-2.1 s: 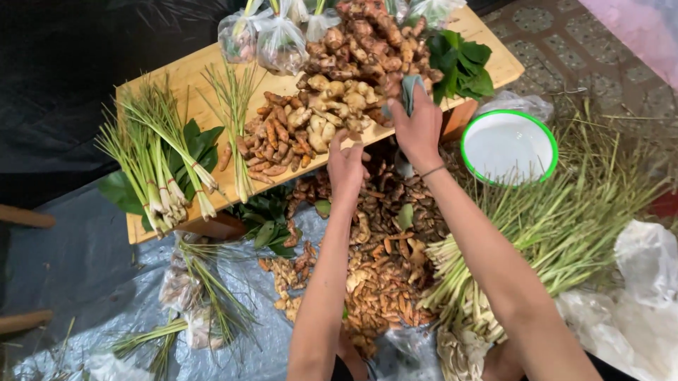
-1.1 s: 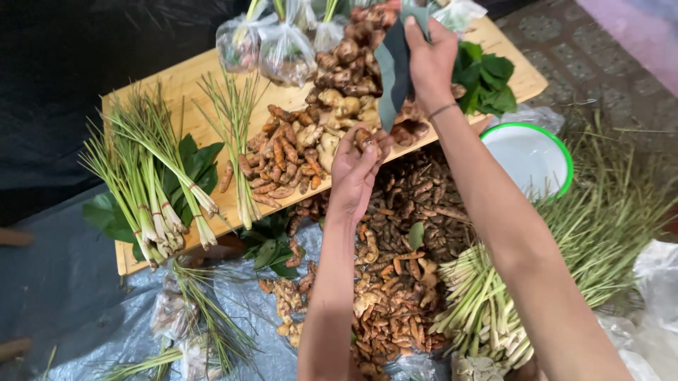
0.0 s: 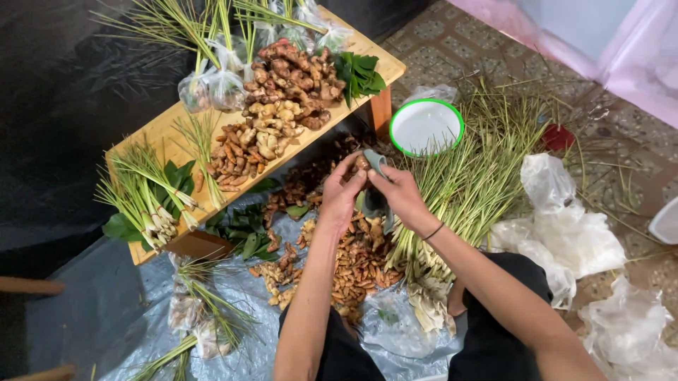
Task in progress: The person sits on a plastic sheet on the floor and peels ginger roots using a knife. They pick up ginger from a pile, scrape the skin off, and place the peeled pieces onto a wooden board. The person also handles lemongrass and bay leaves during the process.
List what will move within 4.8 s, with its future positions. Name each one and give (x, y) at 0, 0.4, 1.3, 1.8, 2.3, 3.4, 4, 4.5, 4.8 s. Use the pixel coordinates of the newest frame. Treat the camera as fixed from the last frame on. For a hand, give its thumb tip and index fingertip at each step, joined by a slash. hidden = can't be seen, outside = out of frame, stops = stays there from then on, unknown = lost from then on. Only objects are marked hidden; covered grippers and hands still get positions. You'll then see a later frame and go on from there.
grey-blue cloth: (376, 175) (376, 168) (381, 160) (369, 158) (378, 157) (382, 159) (380, 162) (375, 165) (365, 178)
left hand: (365, 171)/(361, 152) (363, 169)/(362, 161) (371, 180)/(364, 156) (354, 171)/(346, 158) (362, 172)/(355, 155) (367, 171)/(364, 156) (364, 171)/(354, 161) (363, 172)/(356, 156) (345, 170)/(342, 157)
right hand: (364, 172)/(362, 164) (371, 186)/(368, 175) (376, 163)/(371, 157) (360, 179)/(359, 166) (371, 164)/(368, 149) (374, 175)/(369, 156) (381, 171)/(375, 153) (373, 179)/(367, 159) (374, 187)/(362, 170)

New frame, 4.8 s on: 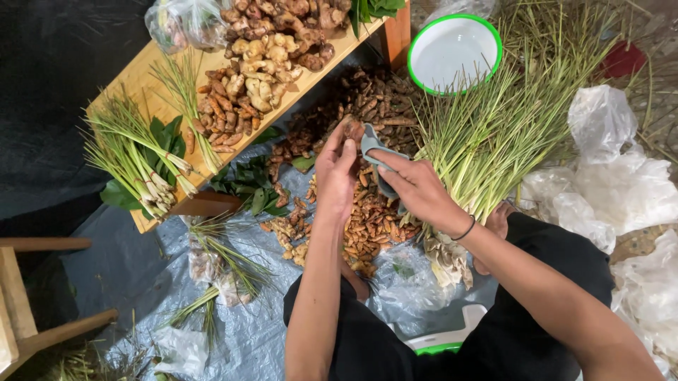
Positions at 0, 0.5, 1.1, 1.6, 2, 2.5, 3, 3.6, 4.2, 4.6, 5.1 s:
grey-blue cloth: (377, 153) (392, 135) (389, 145) (391, 154) (398, 140) (380, 172) (400, 169) (405, 194) (394, 192) (391, 200) (395, 199)
small brown ginger root: (354, 131) (371, 138) (364, 141) (358, 146) (368, 142) (346, 140) (368, 154) (382, 159) (370, 157) (395, 142) (400, 149)
left hand: (351, 140)/(347, 120) (386, 153)/(373, 123) (379, 153)/(364, 126) (373, 151)/(356, 130) (379, 150)/(370, 129) (351, 138)/(341, 134) (381, 154)/(365, 149) (397, 169)/(393, 151) (379, 156)/(374, 152) (391, 174)/(387, 151) (395, 186)/(392, 158)
right hand: (389, 165)/(374, 142) (393, 148)/(383, 126) (391, 165)/(379, 141) (389, 170)/(374, 147) (392, 159)/(382, 136) (382, 180)/(360, 163) (403, 145)/(392, 134) (397, 155)/(387, 129) (378, 191)/(373, 148) (392, 163)/(394, 124) (402, 166)/(393, 127)

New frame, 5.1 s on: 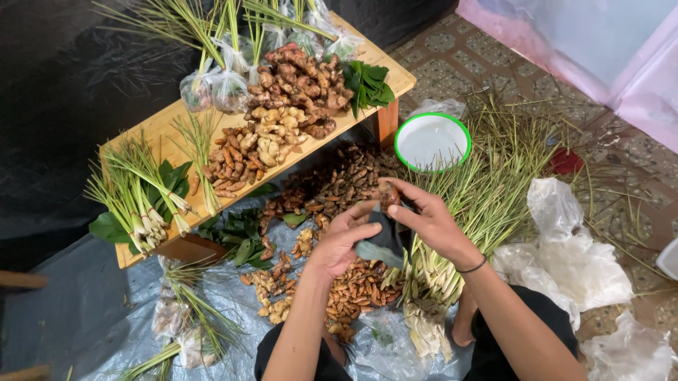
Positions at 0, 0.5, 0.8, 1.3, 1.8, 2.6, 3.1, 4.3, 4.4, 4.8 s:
grey-blue cloth: (381, 241) (391, 242) (365, 212) (361, 215) (364, 215) (357, 223) (352, 215) (337, 198) stops
small brown ginger root: (388, 196) (386, 197) (393, 192) (369, 199) (382, 193) (374, 194) (375, 194) (359, 144) (352, 136) (340, 119)
left hand: (382, 228)/(380, 207) (391, 230)/(392, 218) (370, 208)/(372, 204) (353, 198)/(369, 201) (363, 203)/(379, 211) (358, 205)/(360, 197) (346, 198)/(350, 192) (323, 189)/(329, 187) (321, 190)/(328, 188) (320, 193)/(327, 196)
right hand: (389, 209)/(383, 179) (383, 211)/(379, 181) (381, 205)/(390, 176) (369, 210)/(368, 187) (376, 203)/(390, 188) (367, 201)/(372, 179) (372, 201)/(377, 180) (353, 148)/(362, 141) (351, 140)/(359, 133) (339, 121)/(347, 119)

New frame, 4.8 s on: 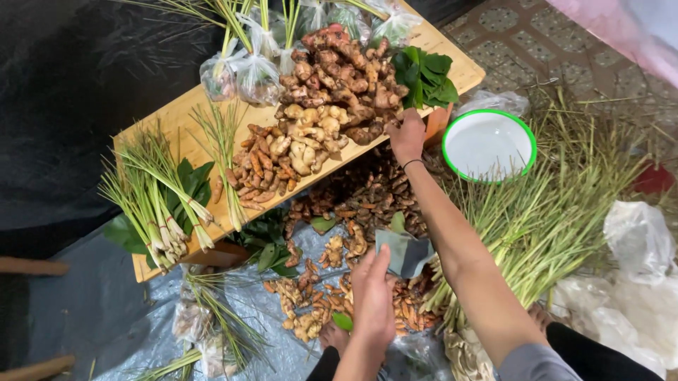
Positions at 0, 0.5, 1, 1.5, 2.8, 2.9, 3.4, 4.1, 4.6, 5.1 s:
grey-blue cloth: (404, 252) (393, 257) (365, 258) (397, 309) (387, 277) (386, 286) (371, 287) (347, 283) (438, 327) (438, 293)
large knobby ginger root: hidden hidden (415, 266) (415, 266) (415, 266) (415, 266) (412, 267) (408, 269) (448, 288) (454, 280)
left hand: (388, 247)/(390, 241) (372, 251)/(384, 250) (333, 250)/(339, 242) (374, 271)/(377, 259) (369, 271)/(335, 255) (365, 272)/(375, 260) (350, 274)/(361, 258) (334, 270)/(314, 273) (458, 308)/(440, 282) (474, 297)/(446, 273)
right hand: (391, 125)/(402, 124) (395, 116)/(400, 118) (390, 148)/(391, 145) (391, 287)/(378, 268) (443, 296)/(450, 310) (436, 300)/(433, 297) (411, 289)/(409, 278) (409, 272)/(410, 267) (465, 336)/(467, 314) (472, 327)/(459, 298)

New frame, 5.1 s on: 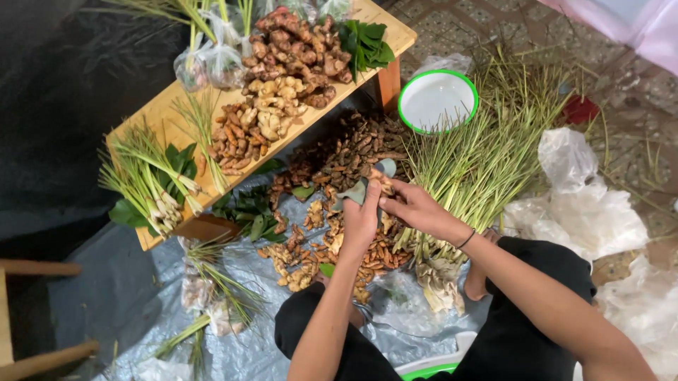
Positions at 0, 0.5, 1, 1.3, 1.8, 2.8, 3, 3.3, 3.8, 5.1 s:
grey-blue cloth: (362, 187) (362, 187) (362, 183) (365, 178) (362, 183) (359, 188) (362, 187) (365, 178) (396, 199) (384, 188)
large knobby ginger root: (380, 183) (384, 176) (373, 174) (372, 170) (384, 173) (382, 168) (386, 163) (375, 172) (382, 174) (412, 174)
left hand: (380, 178)/(372, 177) (375, 181)/(373, 183) (364, 177)/(374, 186) (352, 170)/(367, 178) (362, 175)/(374, 185) (374, 177)/(382, 214) (381, 182)/(382, 224) (379, 171)/(382, 178) (368, 174)/(390, 174) (417, 196)/(398, 208)
right hand: (384, 203)/(378, 188) (386, 196)/(385, 179) (394, 183)/(387, 158) (378, 186)/(393, 158) (391, 187)/(387, 159) (387, 196)/(383, 154) (393, 188)/(393, 148) (385, 204)/(372, 165) (386, 182)/(391, 143) (396, 166)/(410, 161)

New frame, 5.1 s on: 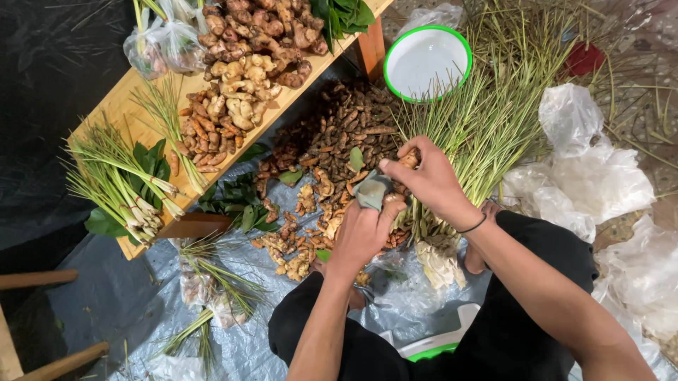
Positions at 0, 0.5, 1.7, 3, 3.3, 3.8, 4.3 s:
grey-blue cloth: (372, 190) (374, 213) (373, 208) (380, 222) stops
large knobby ginger root: (402, 175) (374, 189) (375, 189) (380, 206) (373, 210) (379, 198) (380, 201)
left hand: (409, 201)/(389, 210) (357, 186)/(375, 215) (364, 178)/(383, 208) (361, 182)/(369, 209) (356, 181)/(366, 204) (362, 180)/(374, 211) (352, 182)/(364, 220)
right hand: (383, 163)/(400, 154) (377, 188)/(381, 171) (386, 181)/(393, 193) (378, 172)/(383, 192) (372, 187)/(384, 200) (381, 173)/(391, 197) (375, 185)/(403, 210)

